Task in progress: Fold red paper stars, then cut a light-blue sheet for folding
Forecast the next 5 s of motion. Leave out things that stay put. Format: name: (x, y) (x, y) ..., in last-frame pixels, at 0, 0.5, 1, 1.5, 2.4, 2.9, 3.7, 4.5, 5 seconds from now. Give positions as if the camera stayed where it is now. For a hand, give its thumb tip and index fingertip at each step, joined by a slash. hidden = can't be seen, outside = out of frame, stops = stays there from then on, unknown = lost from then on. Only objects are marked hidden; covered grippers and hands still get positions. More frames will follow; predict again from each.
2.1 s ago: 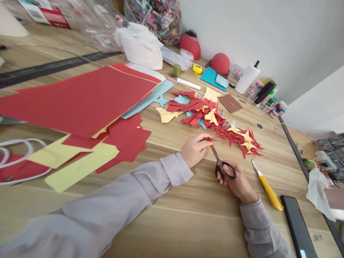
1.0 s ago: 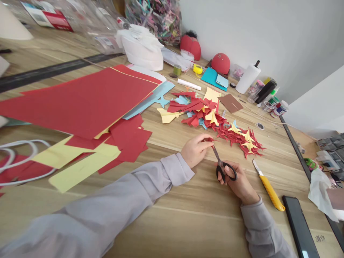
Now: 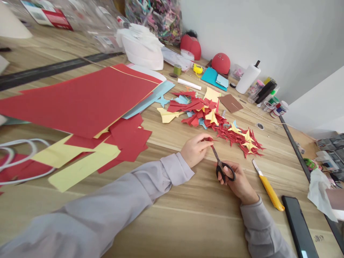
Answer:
black-handled scissors: (221, 164) (220, 164) (220, 164) (230, 163) (226, 164) (223, 164) stops
right hand: (223, 167)/(215, 168) (222, 168)/(214, 168) (222, 169)/(215, 168) (234, 166)/(221, 162) (232, 164)/(218, 167) (225, 166)/(215, 166) (222, 166)/(214, 167) stops

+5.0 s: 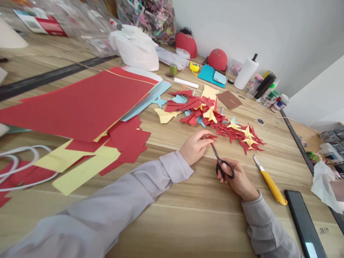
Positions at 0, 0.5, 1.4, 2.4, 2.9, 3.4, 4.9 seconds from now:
black-handled scissors: (220, 161) (220, 162) (220, 162) (238, 165) (243, 174) stops
red paper star: (211, 138) (211, 138) (211, 138) (210, 145) (207, 146) (211, 152) (215, 152)
left hand: (207, 142)/(215, 142) (206, 142)/(215, 142) (208, 142)/(215, 141) (213, 143)/(212, 139) (210, 143)/(209, 141) (214, 150)/(215, 152) (214, 154)/(216, 155)
right hand: (221, 164)/(214, 167) (220, 164)/(214, 167) (220, 166)/(215, 167) (245, 173)/(240, 171) (222, 161)/(213, 151) (213, 156)/(211, 149) (217, 151)/(213, 156)

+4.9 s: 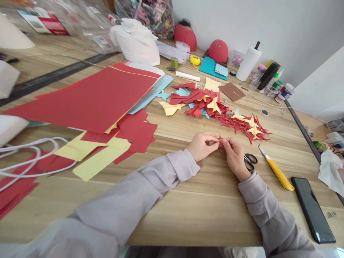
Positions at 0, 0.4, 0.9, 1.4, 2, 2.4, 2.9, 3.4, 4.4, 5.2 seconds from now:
left hand: (219, 143)/(221, 144) (219, 143)/(221, 144) (221, 141)/(220, 136) (222, 143)/(221, 141) (221, 142)/(220, 144) (220, 143)/(219, 145) (220, 143)/(218, 147) (219, 144)/(215, 151) (218, 145)/(214, 152) (219, 142)/(218, 147)
right hand: (223, 139)/(219, 144) (223, 140)/(220, 143) (223, 140)/(221, 138) (222, 140)/(218, 139) (221, 141)/(219, 142) (220, 142)/(219, 141) (219, 143)/(217, 143) (220, 145)/(217, 145) (221, 149)/(217, 147) (223, 149)/(219, 146)

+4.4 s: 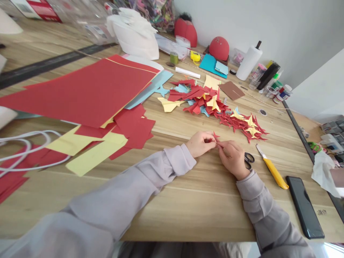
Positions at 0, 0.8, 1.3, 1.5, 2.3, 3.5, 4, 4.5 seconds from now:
left hand: (216, 144)/(213, 150) (218, 140)/(216, 145) (218, 143)/(217, 148) stops

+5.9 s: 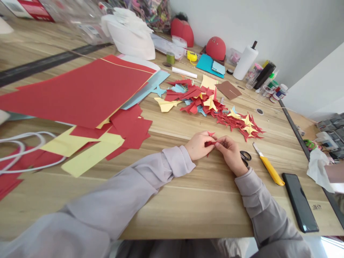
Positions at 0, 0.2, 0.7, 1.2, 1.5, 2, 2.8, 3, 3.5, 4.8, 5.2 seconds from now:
red paper star: (212, 140) (212, 140) (211, 141) (211, 141) (211, 141) (212, 142) (212, 141) (212, 141) (210, 138) (224, 145) (223, 145)
left hand: (215, 145)/(217, 147) (215, 145)/(217, 147) (215, 143)/(216, 145) (216, 143)/(216, 146) (215, 144)/(216, 146) (216, 145)/(217, 146) (216, 144)/(218, 146) (216, 144)/(218, 145) (214, 137)/(216, 136) (219, 147)/(219, 141) (217, 145)/(220, 145)
right hand: (214, 143)/(217, 144) (215, 143)/(217, 146) (218, 140)/(220, 142) (216, 141)/(215, 143) (216, 141)/(214, 144) (215, 143)/(216, 145) (218, 139)/(218, 142) (218, 139)/(218, 143) (210, 148)/(212, 147) (230, 134)/(226, 139) (230, 134)/(226, 140)

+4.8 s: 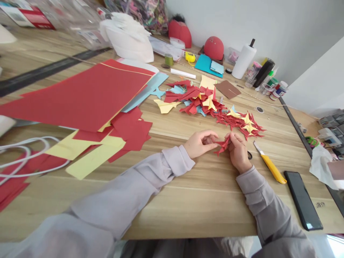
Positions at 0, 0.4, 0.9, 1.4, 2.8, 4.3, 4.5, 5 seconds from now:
red paper star: (224, 144) (223, 145) (223, 146) (220, 144) (212, 136) (213, 135) (212, 134) (215, 137)
left hand: (219, 146)/(219, 140) (217, 144)/(220, 144) (220, 151)/(227, 144) (219, 148)/(224, 144) (216, 139)/(217, 139) (216, 142)/(220, 135) (216, 142)/(218, 119) (216, 138)/(224, 127)
right hand: (230, 133)/(226, 138) (230, 133)/(226, 139) (228, 134)/(224, 139) (226, 135)/(220, 134) (219, 140)/(217, 141) stops

